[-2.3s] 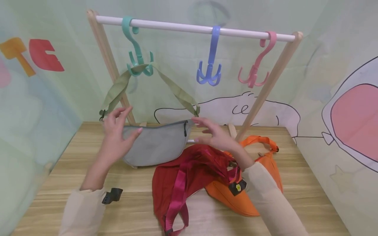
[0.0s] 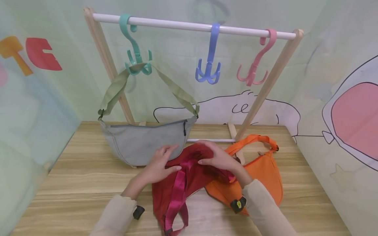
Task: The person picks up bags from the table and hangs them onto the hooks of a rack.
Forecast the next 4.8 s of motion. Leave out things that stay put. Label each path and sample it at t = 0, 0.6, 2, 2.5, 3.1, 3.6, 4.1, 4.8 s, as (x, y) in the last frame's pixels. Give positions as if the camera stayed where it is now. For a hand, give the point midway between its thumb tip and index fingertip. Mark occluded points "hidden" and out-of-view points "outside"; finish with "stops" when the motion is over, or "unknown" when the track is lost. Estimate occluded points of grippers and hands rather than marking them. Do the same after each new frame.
left hand: (173, 156) (180, 161) (181, 169) (180, 168) (182, 169) (180, 169) stops
right hand: (190, 151) (190, 155) (195, 160) (196, 162) (197, 162) (198, 162) (200, 161) (202, 159)

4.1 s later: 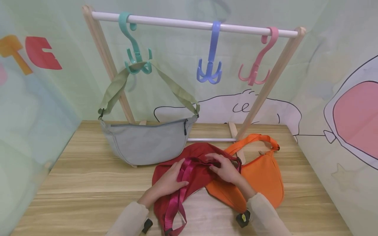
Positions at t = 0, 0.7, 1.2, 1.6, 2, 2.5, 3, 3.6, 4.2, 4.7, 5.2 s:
left hand: (180, 169) (180, 170) (181, 169) (183, 168) (185, 165) (188, 165) (188, 165) (187, 165) stops
right hand: (200, 161) (203, 159) (204, 157) (205, 155) (206, 154) (207, 152) (206, 150) (208, 151) (208, 152) (207, 154) (208, 156)

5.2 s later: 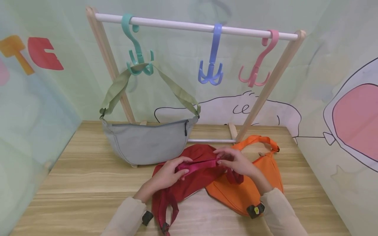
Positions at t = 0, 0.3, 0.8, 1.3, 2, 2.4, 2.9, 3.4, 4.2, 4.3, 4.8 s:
left hand: (184, 166) (183, 166) (182, 162) (179, 162) (175, 153) (173, 150) (171, 145) (171, 147) (171, 151) stops
right hand: (208, 157) (208, 157) (210, 155) (209, 156) (210, 156) (213, 153) (216, 152) stops

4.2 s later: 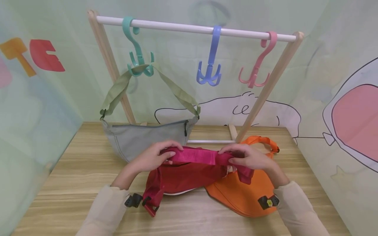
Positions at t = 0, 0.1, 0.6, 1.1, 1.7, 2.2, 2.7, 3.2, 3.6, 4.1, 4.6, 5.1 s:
red bag with magenta strap: (190, 173) (190, 173) (190, 172) (190, 170) (189, 168) (188, 168) (185, 167) (183, 167) (184, 166) (184, 164) (186, 162) (189, 161)
left hand: (172, 152) (172, 152) (172, 152) (173, 150) (172, 142) (169, 135) (171, 128) (170, 117) (170, 115) (172, 112) (173, 109) (174, 109)
right hand: (217, 157) (217, 157) (217, 155) (217, 153) (216, 146) (216, 140) (213, 135) (214, 127) (216, 123) (217, 119) (219, 114) (221, 111)

